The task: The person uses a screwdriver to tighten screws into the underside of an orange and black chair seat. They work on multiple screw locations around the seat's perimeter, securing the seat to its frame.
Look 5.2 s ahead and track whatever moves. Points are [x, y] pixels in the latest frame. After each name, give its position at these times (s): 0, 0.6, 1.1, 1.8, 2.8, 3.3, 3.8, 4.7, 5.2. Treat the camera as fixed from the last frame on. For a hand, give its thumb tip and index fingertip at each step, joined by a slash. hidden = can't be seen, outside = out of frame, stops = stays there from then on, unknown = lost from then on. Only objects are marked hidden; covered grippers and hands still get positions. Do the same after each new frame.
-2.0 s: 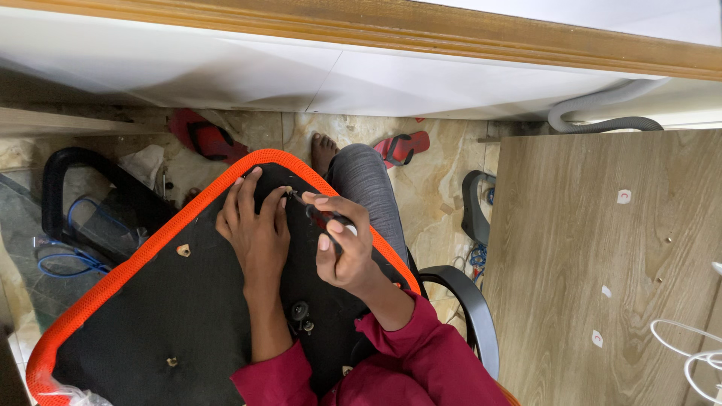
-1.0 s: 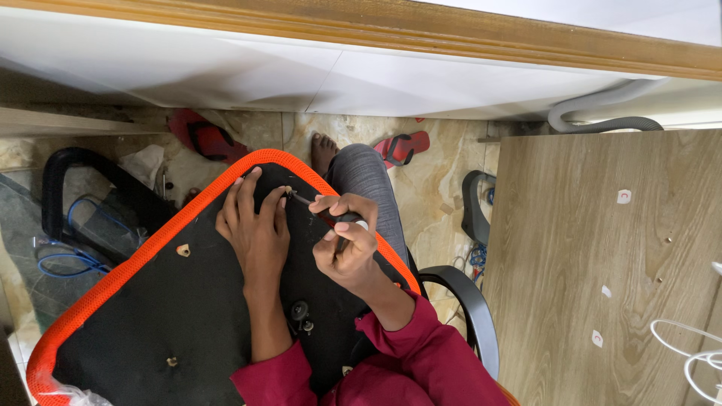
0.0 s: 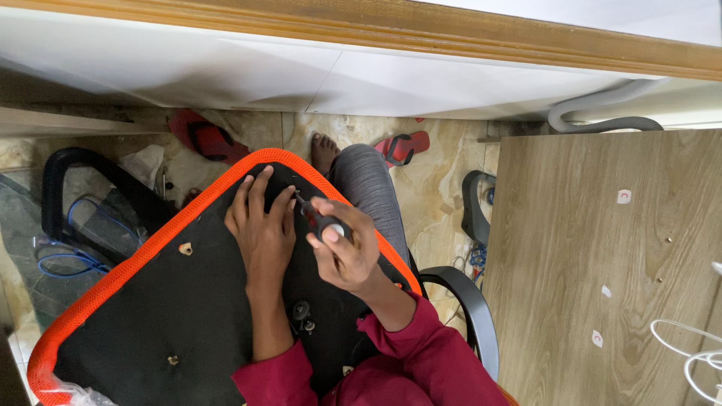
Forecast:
right hand: [311, 232]/[329, 231] [316, 227]/[336, 224] [308, 235]/[333, 231] [318, 234]/[338, 230] [317, 241]/[330, 237] [314, 232]/[336, 232] [314, 239]/[336, 233] [315, 234]/[336, 230] [297, 251]/[322, 244]

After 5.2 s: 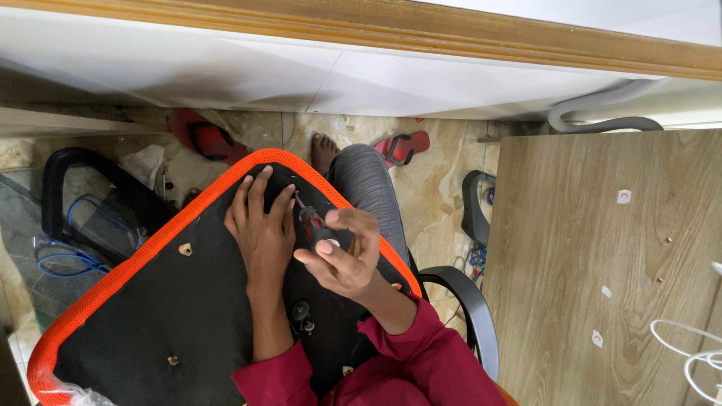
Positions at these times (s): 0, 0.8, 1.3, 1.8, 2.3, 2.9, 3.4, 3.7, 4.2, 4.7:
right hand: [297, 251]/[322, 245] [314, 242]/[327, 238] [313, 240]/[331, 240] [304, 251]/[333, 243] [314, 242]/[334, 239] [315, 240]/[330, 234] [308, 242]/[323, 243] [307, 242]/[335, 238] [315, 242]/[328, 241] [314, 245]/[324, 248]

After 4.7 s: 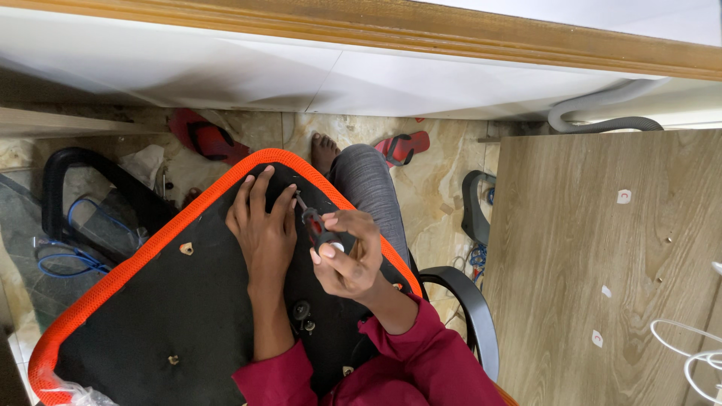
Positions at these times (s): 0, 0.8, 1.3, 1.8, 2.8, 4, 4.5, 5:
red and black screwdriver: [317, 229] [323, 227] [320, 231] [318, 228] [323, 229] [321, 232] [323, 230] [325, 253]
orange and black chair seat: [228, 294] [228, 295] [228, 295] [228, 295] [228, 295] [228, 295] [228, 293] [240, 310]
left hand: [291, 205]/[292, 189] [291, 203]/[291, 189] [291, 204]/[291, 190] [291, 203]/[291, 190] [291, 204]/[292, 187] [291, 206]/[295, 189] [293, 204]/[296, 189] [296, 220]/[299, 202]
right hand: [315, 245]/[325, 248] [312, 242]/[332, 242] [319, 251]/[343, 244] [307, 241]/[333, 242] [308, 249]/[340, 244] [311, 247]/[336, 250] [319, 246]/[337, 246] [309, 262]/[342, 279]

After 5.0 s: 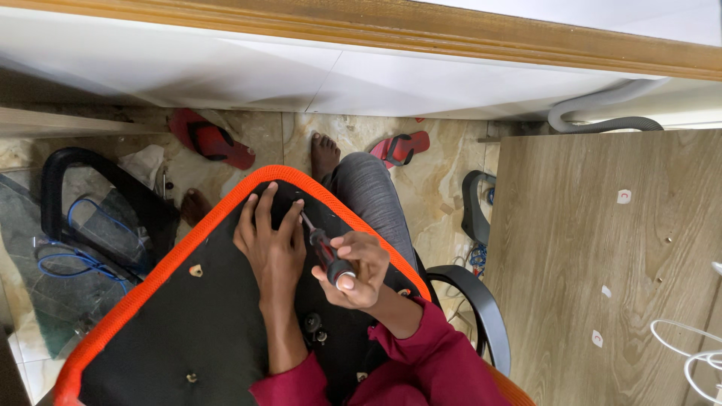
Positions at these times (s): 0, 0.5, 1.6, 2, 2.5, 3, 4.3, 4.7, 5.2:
left hand: [296, 221]/[300, 203] [298, 223]/[300, 207] [297, 218]/[294, 202] [294, 220]/[273, 196] [298, 218]/[273, 193] [298, 220]/[275, 193] [294, 222]/[299, 208] [298, 219]/[303, 205] [288, 222]/[292, 210]
right hand: [310, 263]/[344, 280] [316, 276]/[350, 280] [324, 270]/[349, 272] [319, 269]/[341, 276] [319, 276]/[346, 278] [320, 270]/[343, 278] [314, 279]/[344, 290] stops

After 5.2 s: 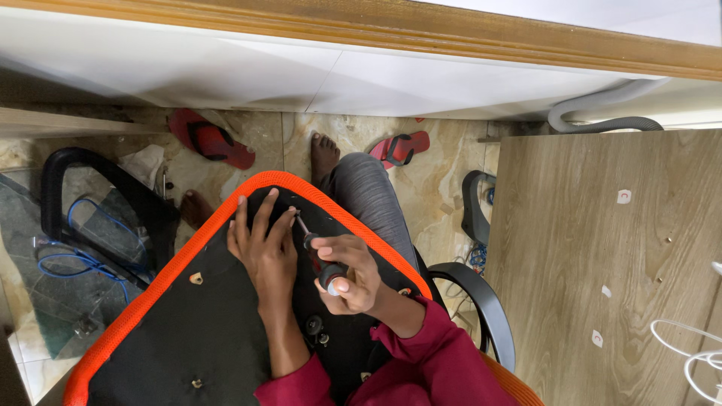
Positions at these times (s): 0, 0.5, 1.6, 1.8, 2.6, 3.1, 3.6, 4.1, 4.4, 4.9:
red and black screwdriver: [319, 257] [319, 261] [322, 252] [327, 250] [353, 231] [321, 245] [314, 227] [315, 206] [311, 210] [308, 205]
orange and black chair seat: [243, 317] [244, 316] [241, 318] [245, 315] [255, 299] [245, 309] [236, 306] stops
left hand: [287, 221]/[292, 210] [290, 220]/[294, 210] [288, 224]/[291, 211] [293, 222]/[296, 209] [315, 212]/[319, 195] [300, 216]/[302, 201] [292, 209]/[291, 195] [301, 208]/[296, 193] stops
right hand: [316, 275]/[337, 282] [308, 281]/[333, 291] [319, 270]/[333, 283] [315, 269]/[343, 278] [357, 252]/[378, 250] [311, 261]/[327, 267] [302, 244]/[325, 234] [291, 233]/[302, 198] [300, 240]/[310, 213] [286, 226]/[296, 194]

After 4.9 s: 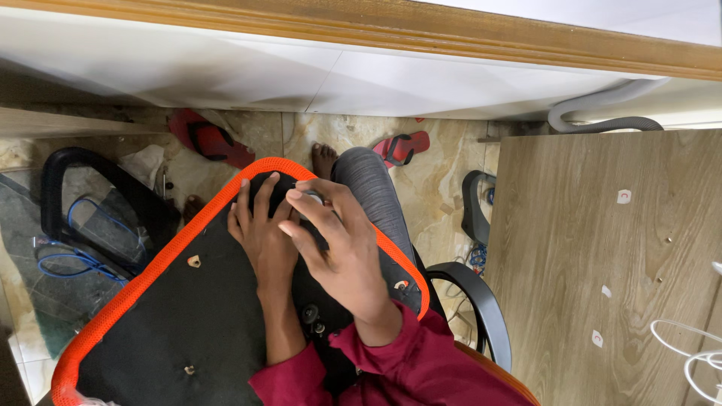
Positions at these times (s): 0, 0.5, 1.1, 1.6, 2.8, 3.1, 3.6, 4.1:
red and black screwdriver: [308, 203] [326, 197] [321, 203] [293, 219] [312, 211] [311, 214] [312, 207] [315, 205]
right hand: [286, 224]/[296, 192] [327, 203]/[336, 174] [306, 211]/[314, 189] [284, 236]/[292, 207] [309, 220]/[313, 192] [303, 224]/[309, 196] [300, 222]/[318, 188] [315, 216]/[318, 188]

